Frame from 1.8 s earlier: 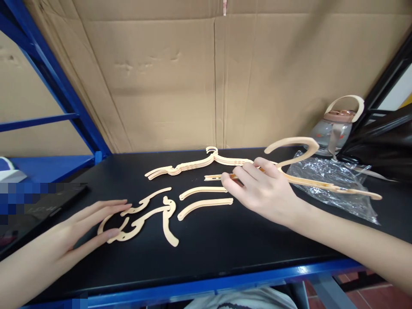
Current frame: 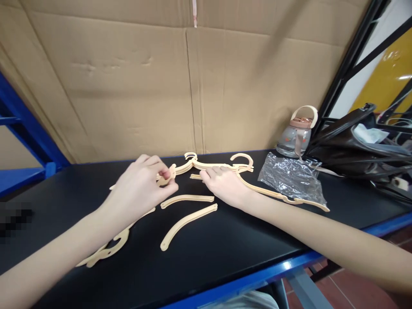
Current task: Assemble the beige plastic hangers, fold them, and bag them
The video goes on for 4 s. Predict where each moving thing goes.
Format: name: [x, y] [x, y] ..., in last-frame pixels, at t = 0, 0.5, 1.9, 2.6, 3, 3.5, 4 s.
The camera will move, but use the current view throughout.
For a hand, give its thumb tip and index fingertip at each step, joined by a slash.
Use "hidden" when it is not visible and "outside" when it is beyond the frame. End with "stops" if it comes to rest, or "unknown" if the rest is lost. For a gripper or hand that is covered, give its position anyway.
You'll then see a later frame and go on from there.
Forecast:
beige plastic folding hanger: [238, 175] [238, 182] [235, 179] [233, 176] [232, 176] [233, 177] [232, 181]
beige notched hanger end piece: [164, 178] [164, 191] [158, 219] [154, 227] [151, 233] [145, 233] [146, 245]
left hand: [169, 182]/[163, 186] [173, 190]/[175, 190] [179, 202]/[162, 219] [179, 214]/[185, 225] [180, 221]/[170, 238] [176, 215]/[150, 237] [176, 235]/[180, 245]
right hand: [207, 177]/[208, 179] [208, 181]/[206, 188] [195, 205]/[205, 202] [195, 208]/[203, 205] [193, 213]/[201, 209] [191, 215]/[201, 209] [191, 215]/[201, 216]

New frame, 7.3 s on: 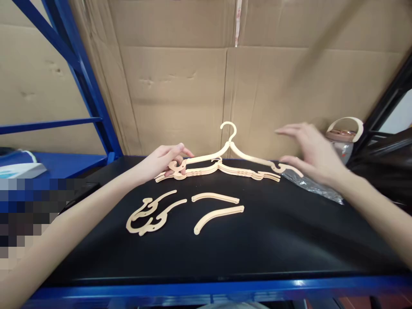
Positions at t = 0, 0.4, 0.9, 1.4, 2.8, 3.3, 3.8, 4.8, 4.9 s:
beige plastic folding hanger: [229, 147] [222, 155] [222, 154] [220, 162] stops
left hand: [188, 145]/[193, 160] [188, 163]/[189, 165] [183, 166]/[181, 166] [182, 170]/[177, 172] [187, 173]/[182, 172] [186, 174]/[181, 169] [176, 178]/[174, 171] [179, 173]/[174, 174] [179, 173]/[174, 175]
right hand: [273, 162]/[272, 140] [259, 172]/[264, 177] [255, 172]/[257, 169] [253, 173]/[251, 173] [256, 174]/[257, 174] [255, 175]/[255, 169] [261, 177]/[259, 170] [260, 175]/[259, 172] [260, 174]/[260, 174]

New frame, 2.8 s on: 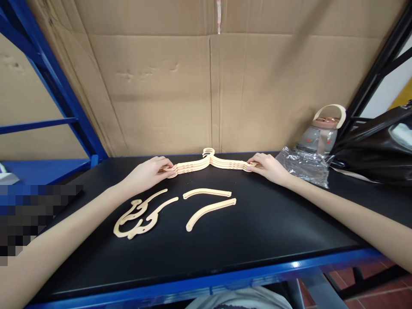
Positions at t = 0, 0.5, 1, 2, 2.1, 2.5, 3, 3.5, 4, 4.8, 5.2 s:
left hand: [176, 171]/[171, 171] [175, 173]/[171, 168] [165, 178]/[163, 171] [168, 173]/[163, 174] [168, 172]/[163, 174] [170, 173]/[162, 176] [171, 172]/[159, 176] [174, 173]/[167, 171] [171, 172]/[164, 172] [168, 165]/[162, 153] [136, 195]/[129, 188]
right hand: [246, 166]/[247, 167] [246, 167]/[246, 162] [251, 170]/[249, 162] [250, 168]/[250, 165] [250, 167]/[251, 166] [250, 166]/[253, 167] [251, 166]/[253, 167] [251, 166]/[252, 166] [249, 166]/[251, 166] [249, 164]/[249, 158] [239, 188]/[229, 172]

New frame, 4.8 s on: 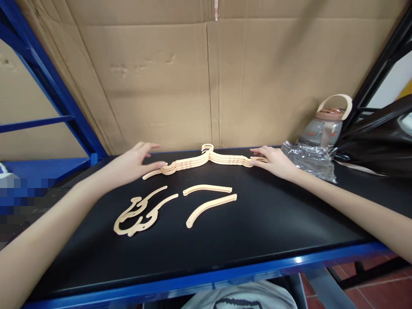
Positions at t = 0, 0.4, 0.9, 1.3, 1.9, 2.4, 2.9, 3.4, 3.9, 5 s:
beige notched hanger end piece: [143, 202] [143, 202] [168, 198] [196, 189] [197, 199] stops
beige notched hanger end piece: [153, 213] [153, 213] [159, 218] [200, 211] stops
beige plastic hanger hook: [118, 228] [118, 228] [150, 215] [190, 202] [191, 195] [204, 162] [236, 153] [251, 147] [243, 152] [242, 153]
beige curved hanger arm: [207, 187] [207, 187] [210, 186] [228, 174] [225, 180] [222, 186] [224, 186] [222, 185] [210, 165] [199, 175]
left hand: [166, 162]/[160, 150] [134, 193]/[128, 186] [160, 199]/[148, 195] [191, 189]/[186, 189] [188, 183]/[190, 190] [188, 172]/[189, 178] [223, 164]/[222, 170] [215, 187]/[213, 189] [219, 169]/[218, 161] [221, 174]/[211, 170]
right hand: [250, 159]/[250, 152] [239, 184]/[229, 167] [233, 198]/[226, 194] [244, 171]/[236, 168] [242, 178]/[241, 181] [240, 184]/[233, 180] [226, 161]/[227, 174] [236, 155]/[234, 158] [232, 163]/[227, 165] [230, 166]/[225, 165]

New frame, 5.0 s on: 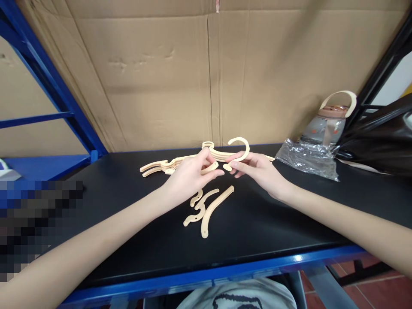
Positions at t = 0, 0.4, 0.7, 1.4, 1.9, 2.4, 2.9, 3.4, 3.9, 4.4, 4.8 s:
beige plastic hanger hook: [243, 150] [244, 150] [241, 155] [233, 171] [227, 183] [229, 183] [230, 178] [231, 174] [232, 169] [208, 139] [201, 141]
beige curved hanger arm: [200, 173] [195, 173] [197, 172] [196, 174] [192, 178] [190, 179] [189, 180] [190, 180] [191, 178] [183, 170] [178, 171]
left hand: [222, 172]/[211, 168] [216, 172]/[214, 170] [216, 172]/[214, 174] [218, 173]/[215, 175] [216, 175]/[213, 179] [213, 177]/[211, 180] [211, 178]/[209, 182] [211, 181]/[209, 186] [210, 179]/[214, 173] [204, 165]/[205, 160] [197, 165]/[201, 159]
right hand: [231, 164]/[225, 163] [232, 161]/[228, 163] [230, 165]/[224, 162] [231, 171]/[220, 168] [229, 180]/[214, 172] [228, 180]/[212, 175] [226, 179]/[212, 177] [223, 177]/[215, 179] [223, 176]/[216, 176] [225, 177]/[220, 163] [229, 191]/[227, 191]

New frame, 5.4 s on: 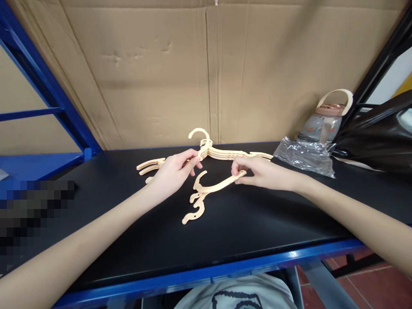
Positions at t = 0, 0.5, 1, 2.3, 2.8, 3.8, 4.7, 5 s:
beige notched hanger end piece: [197, 186] [197, 186] [197, 186] [197, 186] [197, 179] [196, 167] hidden hidden
beige plastic hanger hook: [203, 138] [204, 139] [209, 143] [226, 165] [226, 166] [229, 165] [224, 144] [234, 134]
beige curved hanger arm: [177, 167] [182, 168] [186, 172] [187, 183] [186, 186] [189, 185] [199, 177] [205, 165]
beige curved hanger arm: [222, 185] [222, 198] [236, 179] [243, 176] [242, 177] [244, 179] [239, 178] [247, 173]
left hand: [201, 158]/[200, 168] [205, 162]/[203, 169] [208, 167]/[213, 167] [217, 183]/[219, 187] [218, 183]/[219, 187] [219, 180]/[222, 182] [215, 175]/[219, 159] [198, 169]/[195, 171]
right hand: [237, 182]/[237, 179] [219, 202]/[218, 193] [224, 184]/[227, 185] [228, 183]/[231, 185] [229, 183]/[232, 187] [230, 179]/[232, 184] [227, 170]/[225, 164] [234, 159]/[232, 156]

